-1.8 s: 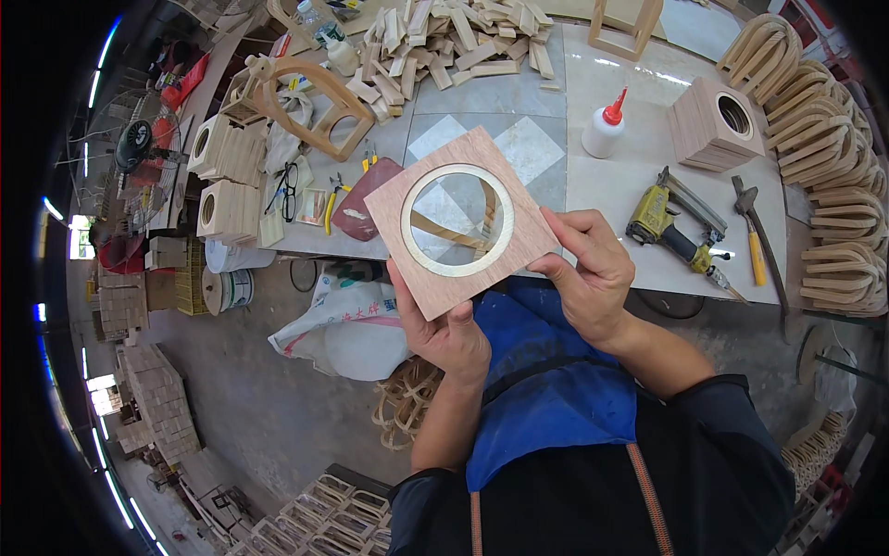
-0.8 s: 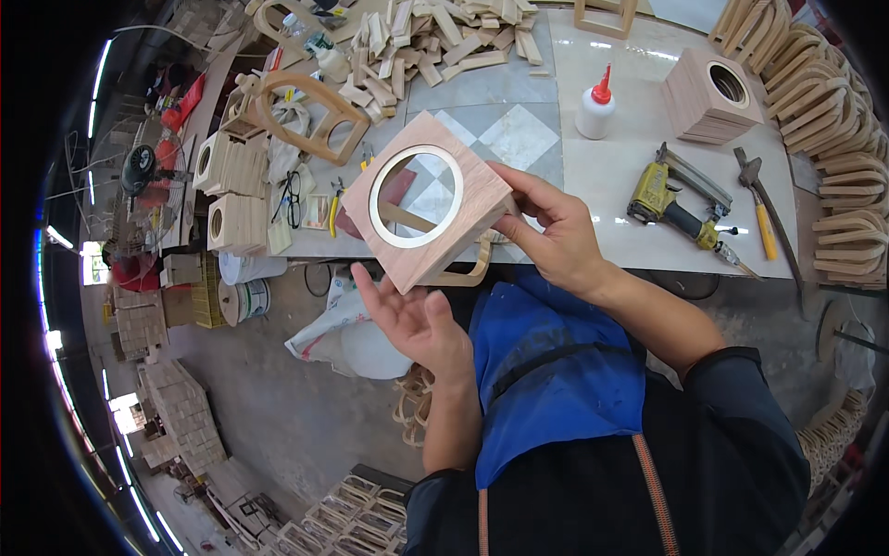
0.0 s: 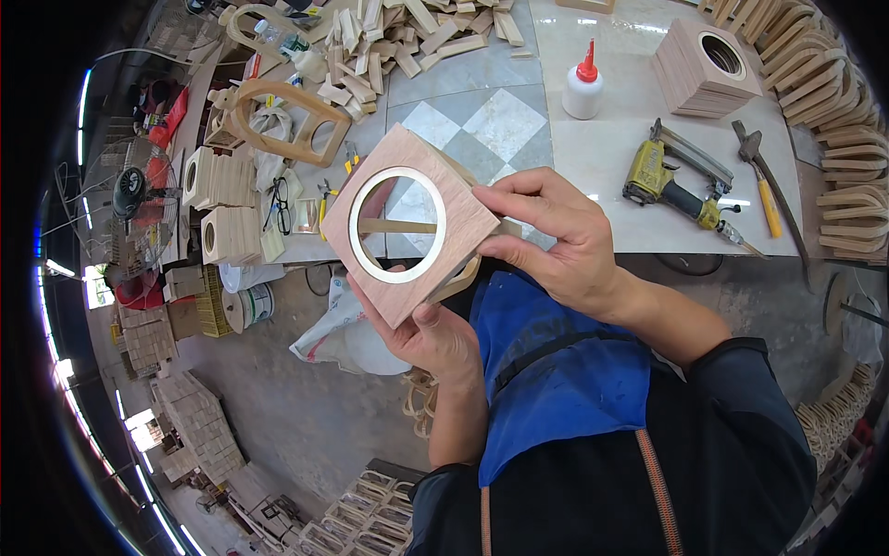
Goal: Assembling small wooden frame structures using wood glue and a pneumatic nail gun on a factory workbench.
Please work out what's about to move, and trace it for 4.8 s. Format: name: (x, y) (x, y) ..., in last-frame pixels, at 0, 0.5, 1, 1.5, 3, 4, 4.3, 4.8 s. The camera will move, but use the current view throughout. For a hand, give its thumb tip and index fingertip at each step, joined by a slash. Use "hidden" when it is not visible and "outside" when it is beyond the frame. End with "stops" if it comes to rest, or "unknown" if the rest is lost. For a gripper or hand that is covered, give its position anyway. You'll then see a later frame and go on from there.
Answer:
arched wooden frame with square round-holed plywood plate: (408, 225) (412, 230) (426, 245) (428, 262) (467, 217) (425, 259) stops
left hand: (410, 311)/(354, 276) (425, 316)/(361, 278) (428, 336)/(361, 282) (437, 363)/(368, 297) (485, 306)/(409, 274) (428, 349)/(371, 297) (418, 354)/(358, 303) (403, 341)/(376, 295)
right hand: (488, 251)/(475, 200) (493, 264)/(482, 211) (502, 296)/(501, 248) (509, 320)/(507, 278) (553, 267)/(554, 216) (505, 310)/(505, 276) (505, 317)/(502, 285) (527, 311)/(522, 273)

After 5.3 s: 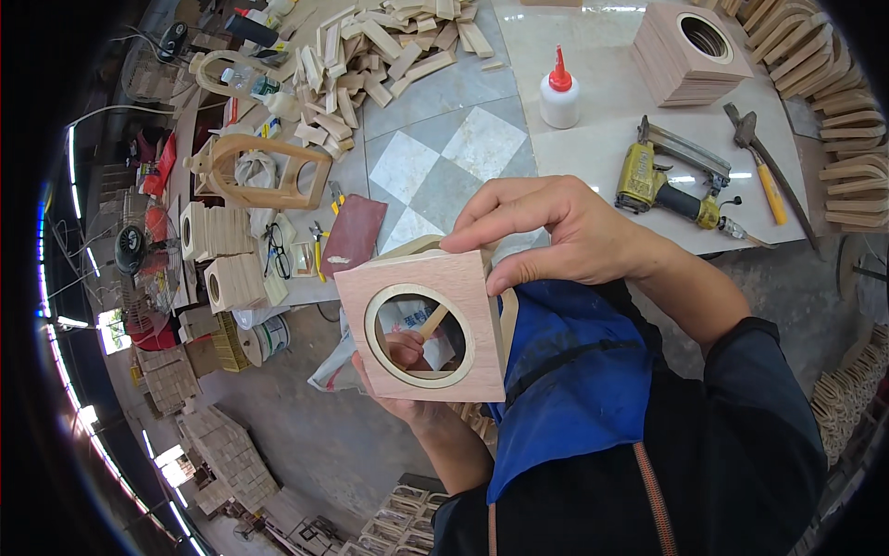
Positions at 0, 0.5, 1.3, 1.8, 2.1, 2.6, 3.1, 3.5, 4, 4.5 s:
arched wooden frame with square round-holed plywood plate: (424, 320) (427, 321) (433, 337) (438, 337) (454, 336) (478, 318) (429, 240) (420, 240) (415, 240) (474, 258)
yellow-green pneumatic nail gun: (664, 183) (664, 183) (664, 183) (664, 183) (664, 183) (664, 183) (664, 183) (664, 183) (664, 183) (677, 168)
left hand: (388, 368)/(378, 344) (387, 371)/(381, 350) (358, 401)/(388, 370) (389, 380)/(361, 342) (396, 396)/(372, 360) (411, 341)/(404, 313) (377, 308)/(353, 243) (370, 309)/(349, 251) (377, 316)/(352, 263) (512, 334)/(431, 263)
right hand: (496, 296)/(451, 254) (500, 297)/(465, 260) (525, 335)/(491, 311) (525, 343)/(494, 322) (539, 353)/(505, 320) (552, 297)/(522, 250) (507, 189)/(481, 144) (490, 188)/(462, 144) (532, 206)/(515, 173) (669, 206)/(666, 157)

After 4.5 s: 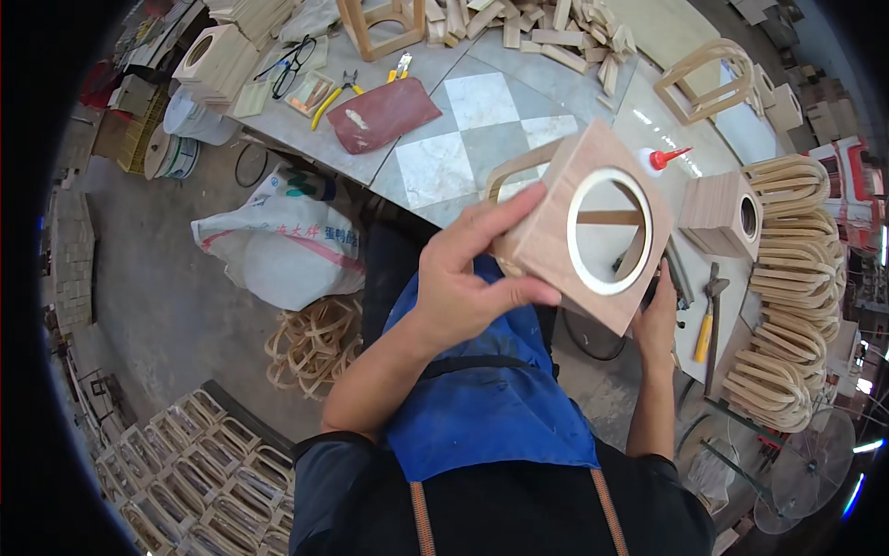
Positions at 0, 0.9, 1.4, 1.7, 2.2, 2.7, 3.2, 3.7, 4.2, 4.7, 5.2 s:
arched wooden frame with square round-holed plywood plate: (583, 225) (556, 244) (564, 250) (560, 252) (565, 252) (564, 252) (574, 254) (576, 256) (550, 274) (560, 270) (565, 272)
yellow-green pneumatic nail gun: (670, 275) (773, 322) (746, 362) (732, 354) (736, 351) (727, 360) (732, 366) (760, 346) (756, 325) (755, 317) (752, 315)
left hand: (555, 307)/(535, 198) (574, 338)/(575, 243) (580, 335)/(586, 253) (578, 337)/(584, 253) (579, 339)/(588, 256) (580, 340)/(590, 261) (576, 344)/(594, 266) (523, 343)/(510, 238) (484, 355)/(448, 239) (492, 352)/(460, 234) (494, 357)/(474, 242)
right hand: (638, 296)/(662, 263) (749, 351)/(766, 323) (719, 383)/(707, 360) (705, 391)/(679, 355) (702, 389)/(671, 359) (702, 397)/(676, 362) (738, 363)/(694, 352) (727, 390)/(736, 346) (719, 368)/(733, 320) stops

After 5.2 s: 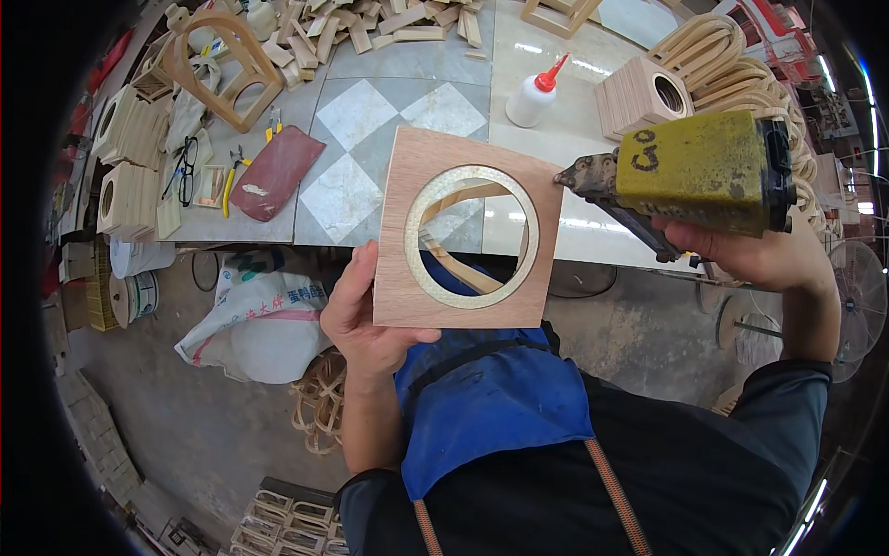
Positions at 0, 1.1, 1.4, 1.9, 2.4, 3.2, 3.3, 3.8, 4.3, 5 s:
arched wooden frame with square round-holed plywood plate: (468, 231) (463, 203) (461, 204) (465, 204) (480, 211) (487, 218) (487, 220) (487, 223) (491, 223) (470, 222)
yellow-green pneumatic nail gun: (681, 177) (671, 309) (675, 299) (674, 305) (671, 171) (631, 128) (625, 122) (626, 124) (632, 129) (698, 200)
left hand: (444, 341)/(368, 246) (443, 313)/(358, 219) (443, 315)/(357, 220) (448, 317)/(367, 223) (474, 318)/(405, 227) (493, 328)/(441, 240) (492, 330)/(441, 240) (494, 332)/(447, 242) (495, 333)/(449, 244) (455, 318)/(385, 237)
right hand: (673, 248)/(666, 190) (710, 336)/(679, 288) (702, 356)/(684, 276) (703, 338)/(667, 304) (660, 249)/(646, 169) unknown

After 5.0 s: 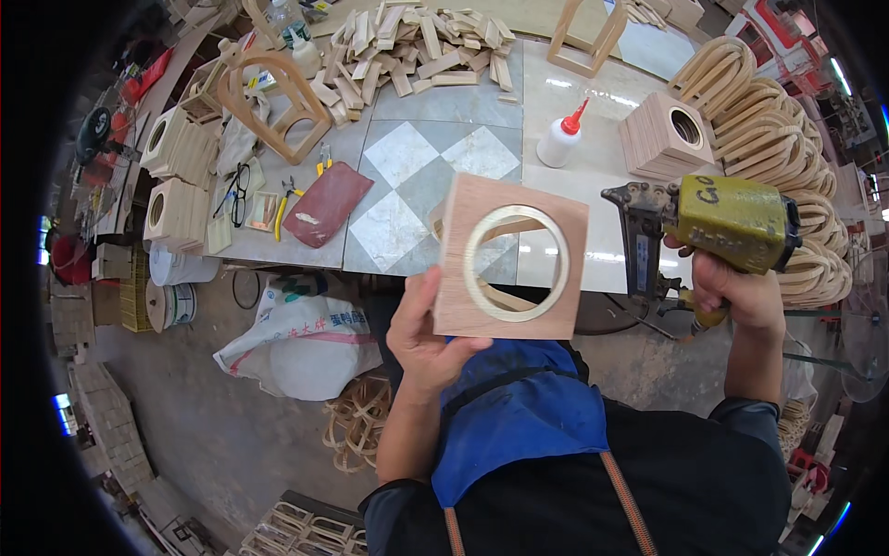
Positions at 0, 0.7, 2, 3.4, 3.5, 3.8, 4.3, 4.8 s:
arched wooden frame with square round-holed plywood plate: (508, 257) (438, 210) (432, 218) stops
yellow-green pneumatic nail gun: (708, 232) (666, 266) (602, 266) (627, 243) (629, 244) (641, 239) (628, 245) (633, 244)
left hand: (493, 341)/(434, 268) (492, 250)/(473, 197) (583, 320)/(583, 333) (575, 371)/(568, 325) (563, 381)/(571, 346) (554, 401)/(567, 369) (500, 350)/(498, 336) (258, 237)/(262, 246)
right hand: (695, 265)/(685, 221) (662, 273)/(645, 264) (609, 267)/(577, 270) (639, 235)/(604, 233) (645, 231)/(609, 227) (655, 230)/(624, 221) (646, 230)/(627, 228) (645, 231)/(639, 234)

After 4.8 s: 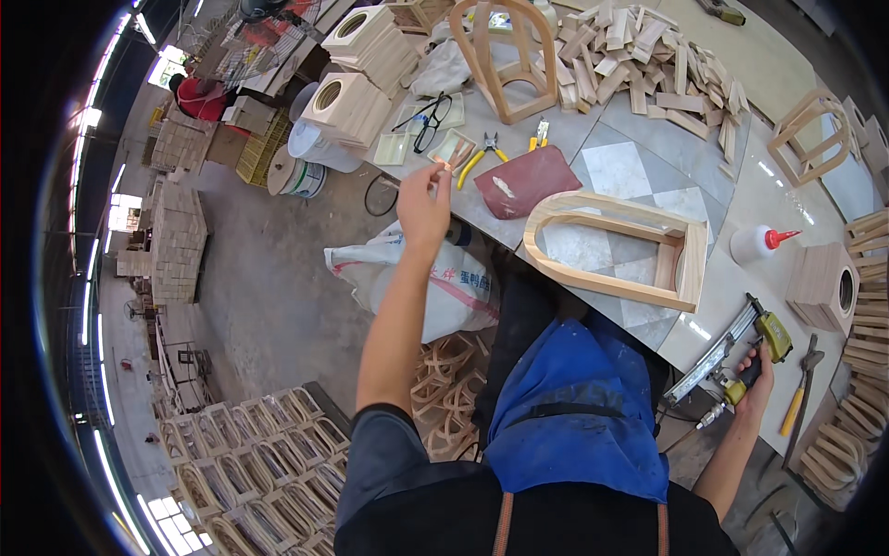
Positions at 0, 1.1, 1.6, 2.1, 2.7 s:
small copper-colored strip of nails: hidden hidden (740, 337) (727, 315) (729, 316)
left hand: (445, 172)/(442, 181) (552, 257)/(549, 255) (725, 346)/(731, 337) (718, 326)/(720, 314) (715, 339)/(721, 319)

